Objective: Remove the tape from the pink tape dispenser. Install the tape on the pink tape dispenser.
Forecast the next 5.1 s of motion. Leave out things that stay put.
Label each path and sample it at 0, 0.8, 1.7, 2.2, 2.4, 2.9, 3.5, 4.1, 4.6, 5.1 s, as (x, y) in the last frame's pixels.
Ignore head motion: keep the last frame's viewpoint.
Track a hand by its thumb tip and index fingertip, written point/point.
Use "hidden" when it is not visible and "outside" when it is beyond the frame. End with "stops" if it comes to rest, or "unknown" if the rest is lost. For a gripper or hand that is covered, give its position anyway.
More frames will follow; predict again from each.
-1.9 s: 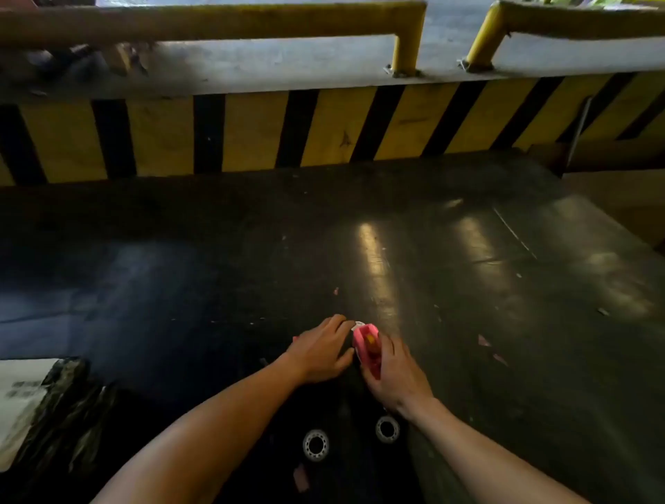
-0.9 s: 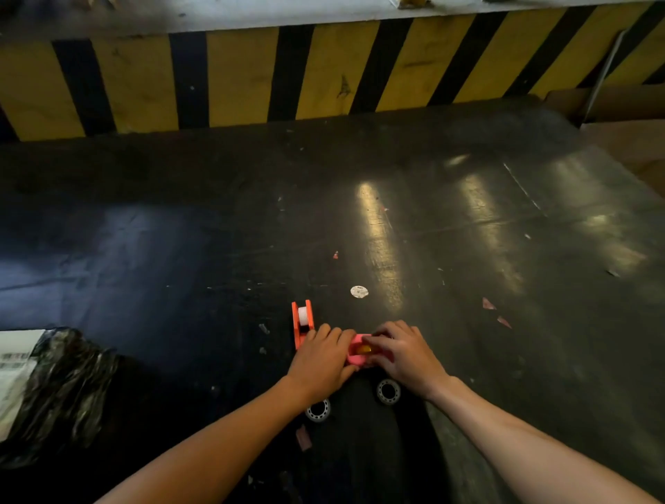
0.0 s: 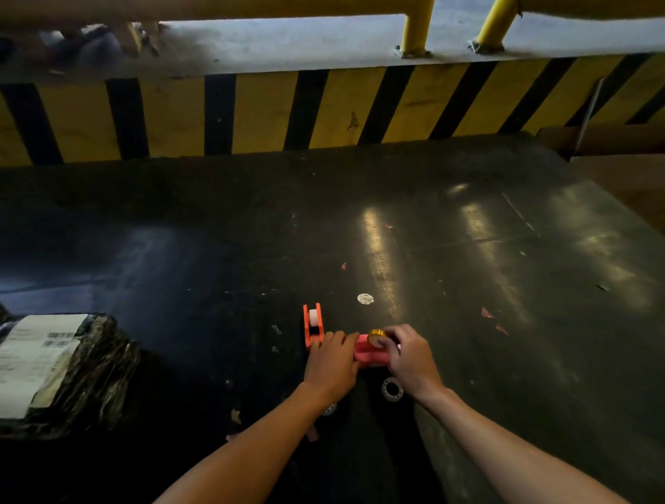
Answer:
yellowish tape roll: (377, 337) (431, 376) (430, 384) stops
clear tape roll with patterned core: (392, 390) (392, 390) (363, 361) (357, 360) (352, 363) (354, 370) (355, 373) (378, 337) (371, 345) (371, 346)
small clear plastic spindle: (372, 338) (358, 356) (349, 359) (349, 359) (349, 362) (354, 370) (356, 373) (378, 338) hidden hidden
left hand: (363, 358)/(360, 326) (363, 360)/(361, 346) (349, 366)/(349, 351) (351, 367)/(349, 349) (352, 370)/(349, 358) (350, 374)/(346, 357) (353, 375)/(356, 361) (370, 351)/(371, 328) (365, 350)/(368, 335) (366, 347)/(369, 337)
right hand: (382, 337)/(382, 333) (429, 381)/(431, 378) (360, 370)/(363, 351) (355, 368)/(356, 353) (352, 364)/(356, 353) (359, 370)/(360, 359) (364, 360)/(361, 356) (386, 337)/(381, 331) (382, 346)/(379, 346) (379, 344)/(373, 341)

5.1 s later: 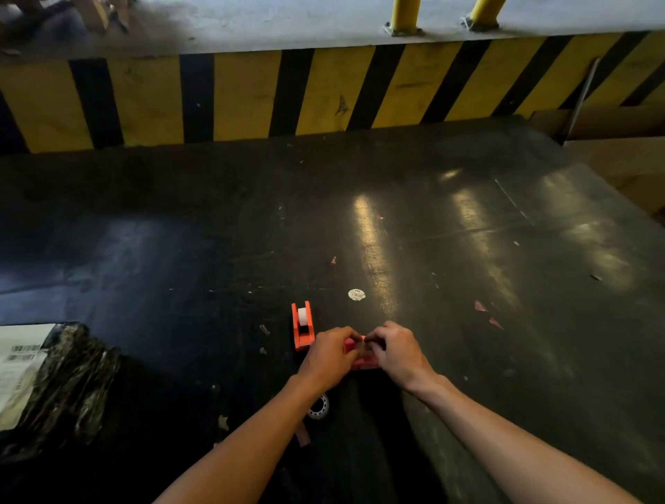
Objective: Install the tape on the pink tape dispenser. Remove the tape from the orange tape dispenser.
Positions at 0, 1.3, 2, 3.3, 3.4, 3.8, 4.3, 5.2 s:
pink tape dispenser: (364, 354) (372, 353) (361, 331) (362, 312) stops
orange tape dispenser body: (303, 325) (303, 325) (307, 322) (325, 342) (327, 343) (331, 352) (341, 344) (341, 349)
orange dispenser side cover: (295, 325) (295, 325) (299, 318) (312, 342) (314, 344) (312, 356) (308, 350) (291, 361)
clear tape roll with patterned core: (363, 346) (366, 348) (364, 322) (363, 309) stops
white tape roll: (302, 316) (302, 316) (307, 315) (320, 327) (322, 330) (324, 338) (333, 328) (324, 337)
left hand: (357, 347)/(361, 336) (360, 350)/(362, 335) (319, 333)/(294, 301) (320, 334)/(312, 329) (320, 338)/(312, 330) (318, 345)/(308, 337) (309, 337)/(304, 332) (323, 332)/(320, 324)
right hand: (371, 343)/(365, 341) (397, 358)/(385, 350) (350, 334)/(362, 305) (318, 332)/(325, 320) (324, 336)/(327, 320) (327, 341)/(327, 328) (334, 333)/(337, 318) (339, 342)/(339, 329)

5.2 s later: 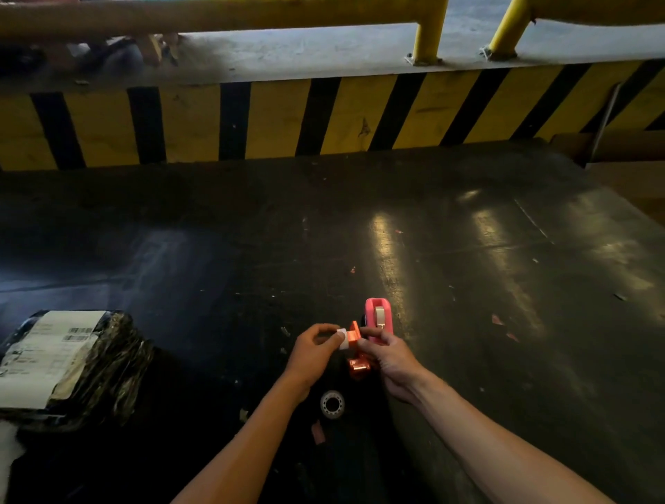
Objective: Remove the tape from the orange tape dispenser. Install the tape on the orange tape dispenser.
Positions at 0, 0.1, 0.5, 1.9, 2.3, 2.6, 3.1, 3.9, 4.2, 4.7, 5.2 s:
orange tape dispenser body: (357, 350) (363, 349) (367, 355) (355, 367) (353, 367) (353, 369) (357, 376) stops
orange dispenser side cover: (312, 354) (310, 354) (302, 358) (302, 358) (302, 358) (302, 358) (302, 358) (308, 355) (317, 363) (345, 372) (347, 372)
clear tape roll with patterned core: (331, 404) (331, 404) (331, 404) (333, 350) (342, 348) (338, 352) (349, 360) (357, 364) (358, 363) stops
white tape roll: (342, 339) (333, 339) (333, 366) hidden hidden hidden hidden (329, 365) stops
left hand: (341, 333)/(339, 326) (336, 337)/(332, 324) (339, 367)/(339, 348) (334, 348)/(331, 344) (347, 348)/(350, 346) (347, 354)/(346, 351) (360, 367)/(349, 357) (310, 368)/(305, 329) (329, 365)/(320, 335) (352, 376)/(349, 339) (348, 363)/(348, 338)
right hand: (356, 344)/(357, 332) (363, 342)/(363, 331) (365, 347)/(367, 335) (352, 361)/(356, 340) (350, 360)/(356, 338) (352, 363)/(355, 337) (356, 365)/(351, 345) (364, 368)/(360, 346) (365, 367)/(362, 346) (363, 363)/(360, 345) (362, 361)/(358, 341)

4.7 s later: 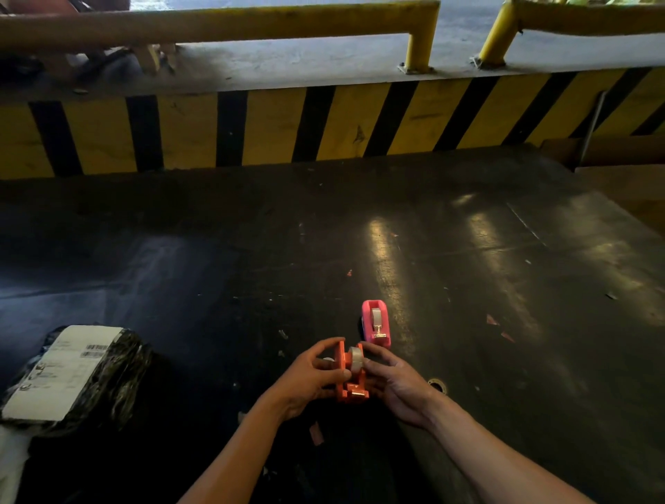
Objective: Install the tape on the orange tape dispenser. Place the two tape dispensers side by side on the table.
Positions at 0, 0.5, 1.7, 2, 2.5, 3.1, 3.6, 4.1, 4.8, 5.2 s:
orange tape dispenser body: (357, 374) (355, 372) (358, 400) (353, 401) (363, 399) (363, 400) (355, 404) (347, 339) (347, 330) (347, 325)
orange dispenser side cover: (342, 370) (343, 370) (356, 409) (349, 409) (363, 409) (362, 409) (352, 413) (339, 337) (339, 327) (339, 321)
clear tape roll with patterned core: (355, 360) (354, 357) (352, 396) (347, 396) (351, 396) (352, 398) (351, 397) (353, 325) (346, 320) (347, 317)
left hand: (350, 375)/(346, 340) (345, 363)/(345, 339) (353, 410)/(349, 381) (358, 409)/(352, 383) (355, 409)/(351, 381) (356, 411)/(352, 383) (298, 389)/(295, 356) (301, 385)/(292, 358) (301, 385)/(292, 357) (333, 380)/(320, 344)
right hand: (360, 363)/(357, 345) (359, 360)/(355, 342) (370, 388)/(368, 365) (354, 386)/(354, 364) (400, 380)/(394, 373) (389, 395)/(390, 387) (356, 412)/(340, 369) (333, 332)/(338, 310) (340, 303)/(349, 291) (412, 390)/(419, 356)

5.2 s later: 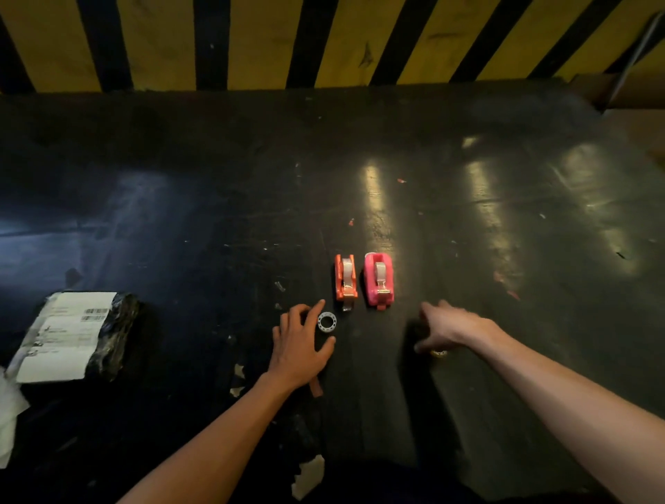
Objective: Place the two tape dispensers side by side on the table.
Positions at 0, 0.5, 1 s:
yellowish tape roll: (439, 349) (347, 332) hidden
white tape roll: (326, 322) (299, 307) (291, 288)
left hand: (334, 336)/(321, 299) (306, 313)/(301, 288) (296, 294)/(290, 272)
right hand: (416, 348)/(424, 313) (345, 341)/(335, 326) (321, 290)/(322, 280)

